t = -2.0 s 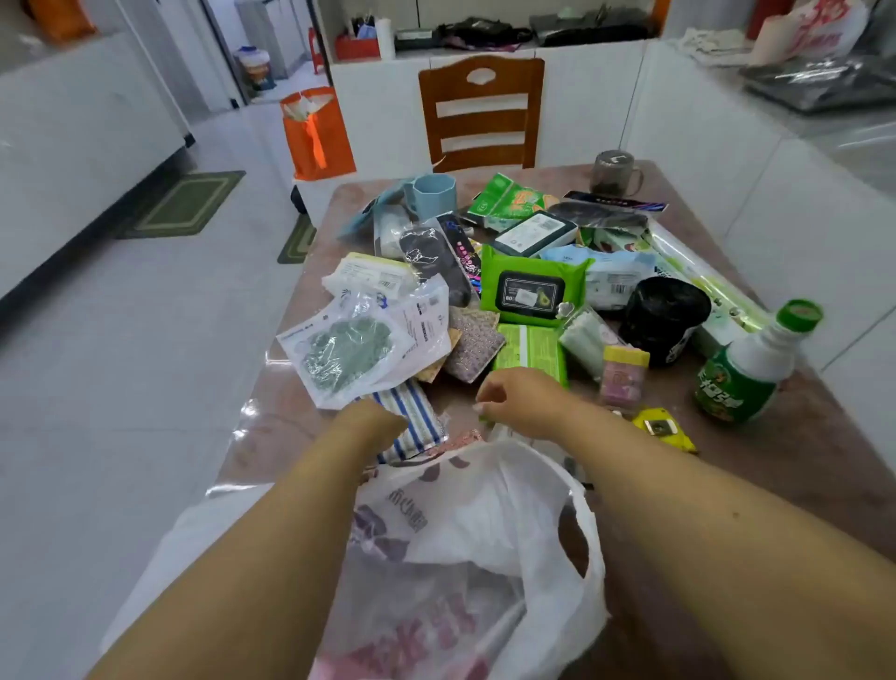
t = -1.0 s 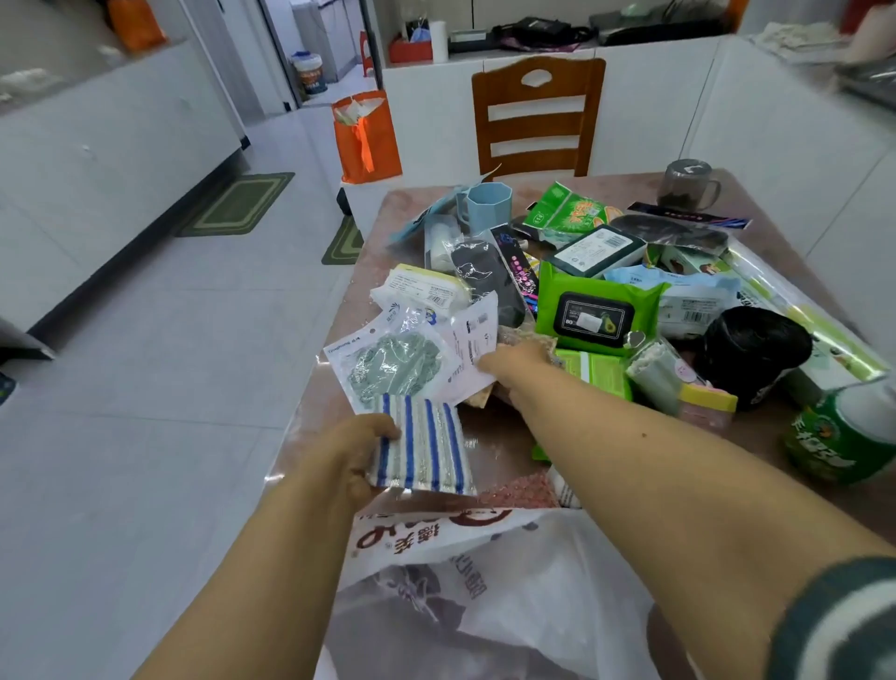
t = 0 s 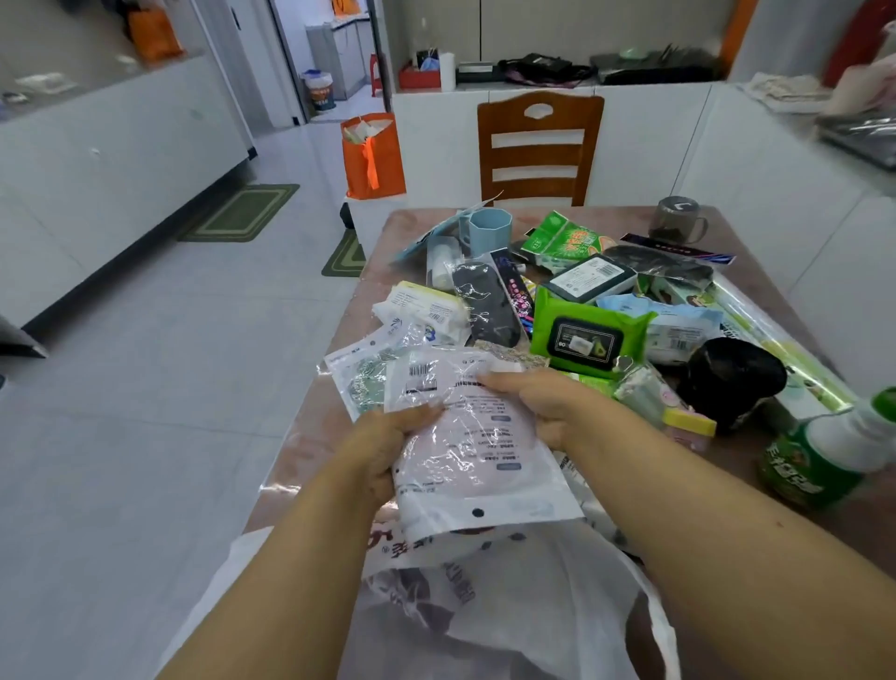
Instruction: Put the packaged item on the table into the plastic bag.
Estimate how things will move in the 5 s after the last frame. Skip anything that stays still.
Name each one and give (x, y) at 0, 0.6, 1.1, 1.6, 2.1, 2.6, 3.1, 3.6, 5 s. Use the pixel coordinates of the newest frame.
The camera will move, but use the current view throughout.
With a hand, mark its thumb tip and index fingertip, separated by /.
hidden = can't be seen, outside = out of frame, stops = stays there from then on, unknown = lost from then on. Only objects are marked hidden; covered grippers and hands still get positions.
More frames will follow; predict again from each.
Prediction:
white plastic shopping bag: (483, 610) outside (434, 671) (433, 653) (446, 642) (446, 581) stops
white packet with round pink item: (473, 446) (441, 563) (471, 609) stops
salmon red scrub sponge: (504, 506) (504, 506) (504, 506) (504, 506) (460, 625) (437, 642) (437, 642) (437, 642) hidden
white packet with round green item: (367, 374) (367, 374) (367, 374) (367, 374) (367, 374) (392, 382) (405, 378) (419, 385) (411, 666)
lilac and gold scrub sponges: (510, 383) (510, 383) (510, 383) (510, 383) (510, 383) (498, 383) (508, 353) (472, 347) (330, 629)
left hand: (456, 420)/(452, 415) (282, 576)/(270, 579) (306, 536)/(291, 557) (304, 550)/(288, 567) (310, 490)/(295, 510) (365, 388)/(353, 390) (381, 400)/(380, 397) (376, 359)/(404, 359) (358, 352)/(364, 436)
right hand: (469, 387)/(475, 392) (416, 570)/(387, 500) (461, 432)/(488, 451) (512, 498)/(520, 479) (474, 572)/(477, 561) (489, 380)/(516, 346) (489, 347)/(525, 348) (476, 341)/(471, 340) (596, 387)/(607, 401)

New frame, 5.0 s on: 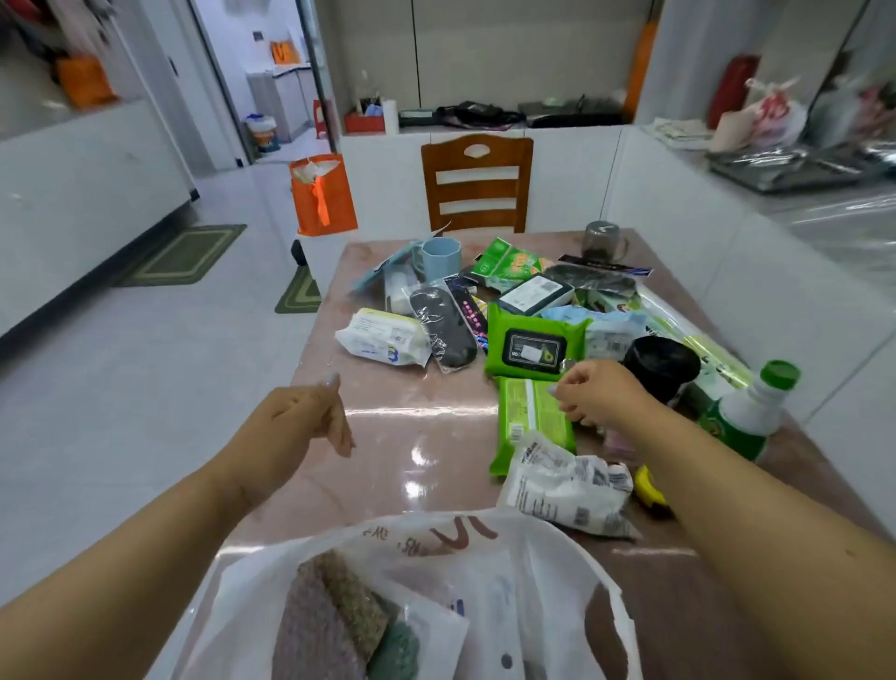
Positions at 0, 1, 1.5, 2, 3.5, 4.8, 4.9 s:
packaged black eye mask: (449, 324) (433, 313) (372, 311) (350, 341) (421, 369) (469, 341) (467, 345)
blue packet of disposable gloves: (392, 262) (392, 262) (392, 262) (381, 258) (369, 373) (416, 385) (415, 394)
yellow striped sponge: hidden hidden (431, 309) (431, 309) (453, 277) (407, 335) (407, 337)
green and white packet of disposable gloves: (508, 262) (508, 262) (508, 262) (508, 262) (508, 262) (497, 169) (482, 211)
left hand: (334, 365)/(343, 441) (384, 312)/(387, 314) (361, 287)/(377, 296) (329, 314)/(346, 325) (345, 350)/(348, 356) (406, 324)/(409, 330) (402, 325)/(406, 332)
right hand: (545, 385)/(556, 396) (436, 280)/(442, 284) (368, 273)/(370, 275) (385, 230)/(379, 235) (445, 261)/(459, 264) (514, 167)/(523, 162) (502, 180)/(514, 172)

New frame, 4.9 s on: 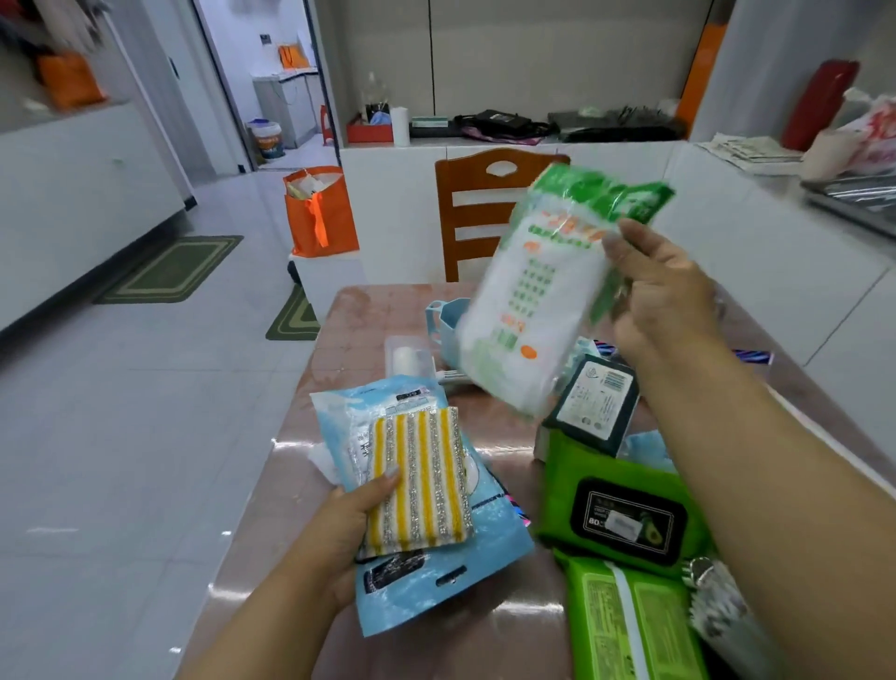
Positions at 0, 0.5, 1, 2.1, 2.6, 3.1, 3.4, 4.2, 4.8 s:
blue packet of disposable gloves: (427, 561) (424, 645) (562, 548) outside outside outside outside outside outside
green and white packet of disposable gloves: (549, 287) (439, 505) (467, 489) (310, 525) outside hidden hidden hidden hidden
packaged black eye mask: (749, 359) (749, 359) (704, 363) outside outside outside outside outside outside
left hand: (410, 478)/(417, 476) (432, 493)/(447, 487) (455, 501)/(467, 487) (432, 563)/(436, 557) outside unknown
right hand: (592, 243)/(610, 229) (457, 403)/(464, 379) (677, 349)/(670, 365) (464, 526)/(466, 526) outside outside outside outside outside

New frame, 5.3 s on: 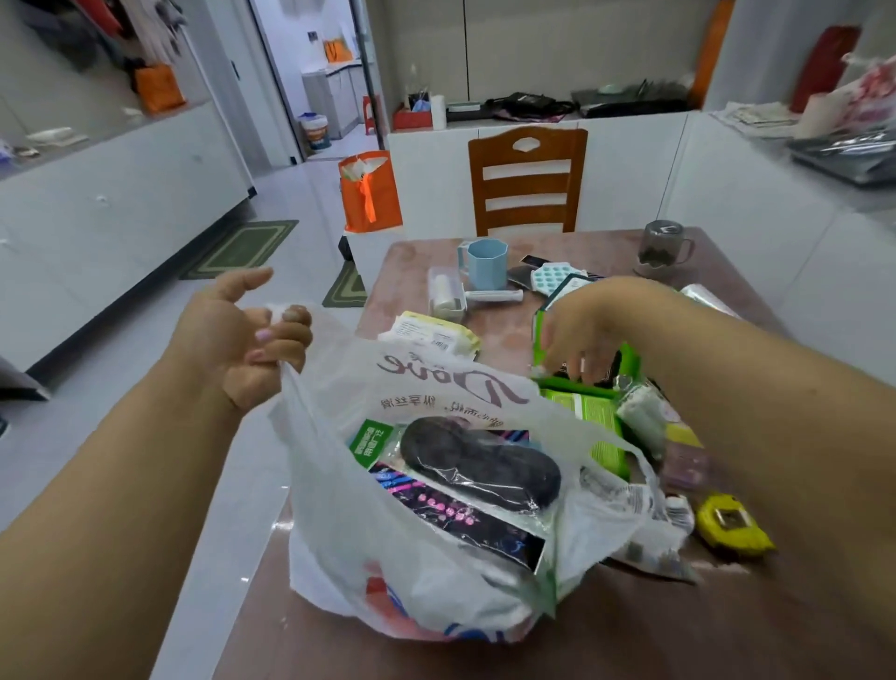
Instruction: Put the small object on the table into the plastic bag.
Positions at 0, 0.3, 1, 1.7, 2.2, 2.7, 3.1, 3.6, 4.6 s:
white plastic shopping bag: (441, 498) (430, 497) (504, 485) (504, 485) (504, 485) (504, 485) (504, 485) (504, 485) (445, 514)
packaged black eye mask: hidden hidden (532, 231) (531, 259) (550, 207) (567, 211) (580, 273) (532, 337) (521, 488)
white and teal ice cube tray: (557, 278) (557, 278) (557, 278) (557, 275) (564, 225) (570, 228) (578, 280) (520, 361) (466, 477)
left hand: (282, 279)/(295, 306) (323, 306)/(328, 373) (530, 210)/(518, 246) (554, 274)/(557, 284) (563, 232)/(551, 237) (569, 224)/(559, 231) (561, 260)/(562, 272) (518, 307)/(504, 317) (546, 323)/(525, 358)
right hand: (544, 379)/(559, 363) (549, 367)/(546, 353) (586, 232)/(599, 244) (572, 274)/(586, 282) (592, 227)/(596, 225) (680, 206)/(657, 239) (675, 343)/(698, 337) (566, 304)/(576, 331) (669, 405)/(703, 391)

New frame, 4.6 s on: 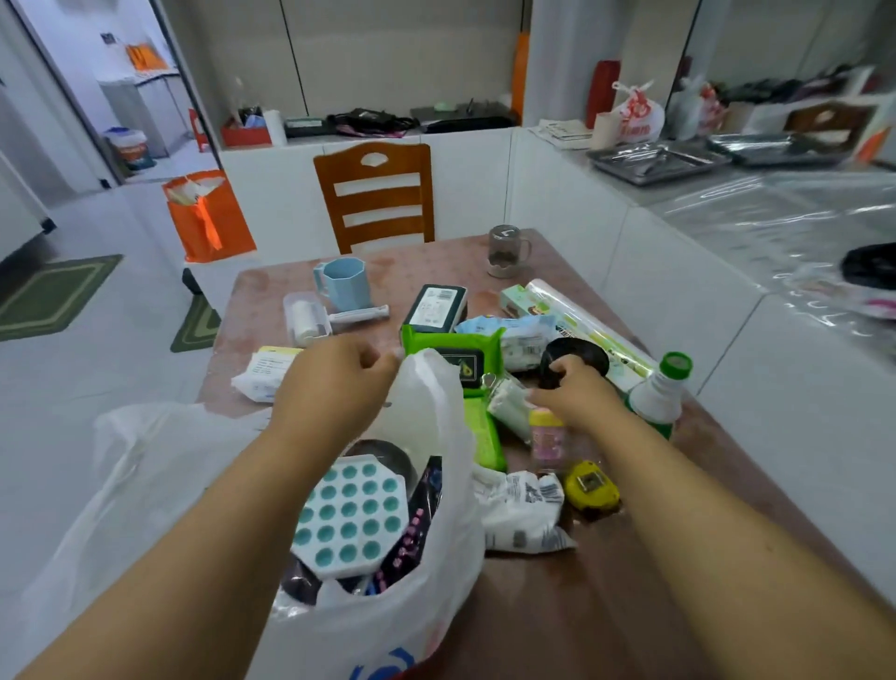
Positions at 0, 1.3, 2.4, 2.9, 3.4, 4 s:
white plastic shopping bag: (336, 561) (338, 539) (311, 579) (341, 581) (341, 581) (329, 580)
pale green wrapped container: (512, 408) (516, 316) (218, 538) stops
pink jar with yellow lid: (547, 436) (538, 380) (389, 466) (464, 522) stops
yellow tape measure: (591, 487) (591, 487) hidden hidden (585, 483) (445, 341)
left hand: (396, 343)/(383, 382) (361, 344)/(370, 361) (239, 413)/(215, 471) (344, 314)/(363, 356) (382, 340)/(401, 381) (291, 376)/(298, 417)
right hand: (527, 395)/(552, 375) (497, 338)/(507, 315) (308, 426)/(355, 418) (362, 318)/(361, 349) (553, 468)/(571, 451) (422, 293)/(427, 285)

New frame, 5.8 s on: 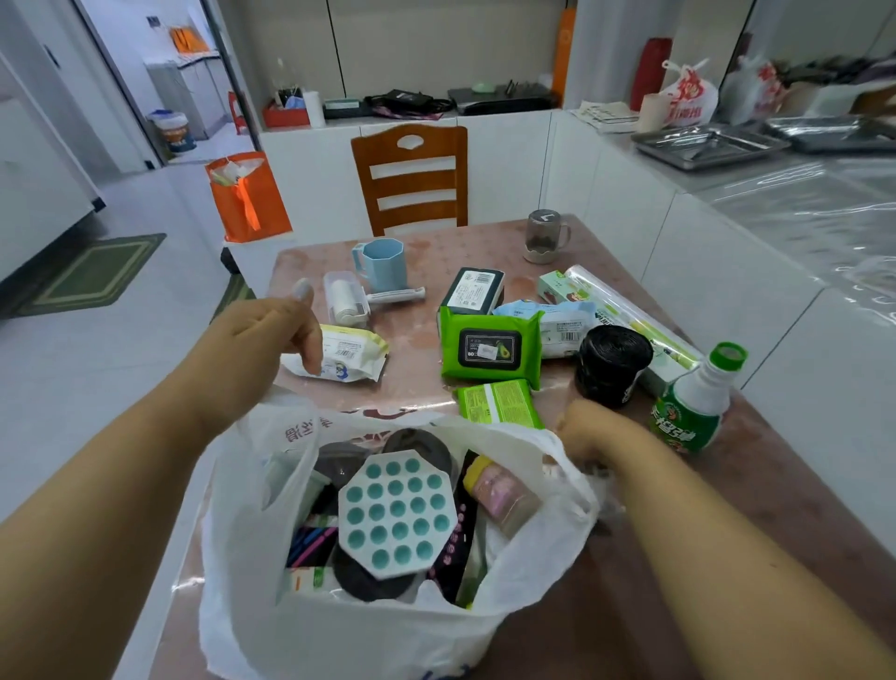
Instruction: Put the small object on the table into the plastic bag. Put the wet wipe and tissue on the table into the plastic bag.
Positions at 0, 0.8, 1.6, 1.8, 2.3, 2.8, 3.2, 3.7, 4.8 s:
white plastic shopping bag: (392, 554) (392, 554) (405, 552) (393, 540) (366, 538) (376, 526) (376, 537) (375, 527) (375, 527)
crumpled white printed packet: hidden (491, 390) (495, 330) (445, 279) (246, 488) (235, 506) (235, 506) hidden hidden
green wipes pack with white seam: (497, 407) (555, 455) (533, 379) (479, 373) (271, 569) (301, 500) (277, 529) (291, 531) hidden
green wet wipes pack with black lid: (490, 346) (490, 346) (490, 346) (490, 346) (490, 346) (490, 346) (490, 346) (490, 346) (487, 372)
white and yellow tissue pack: (343, 353) (343, 353) (343, 353) (343, 353) (343, 353) (343, 353) (343, 353) (343, 353) (345, 372)
left hand: (299, 283)/(320, 363) (300, 276)/(319, 351) (310, 424)/(281, 451) (235, 378)/(244, 386) (68, 360)/(215, 378) (25, 328)/(170, 372) (68, 327)/(198, 393) (286, 213)/(272, 316) (336, 389)/(338, 340)
right hand: (555, 454)/(567, 457) (494, 409)/(519, 416) (499, 324)/(528, 309) (457, 273)/(461, 267) (247, 448)/(303, 459) (330, 469)/(355, 463) (299, 523)/(305, 516) (406, 312)/(412, 330) (464, 378)/(480, 354)

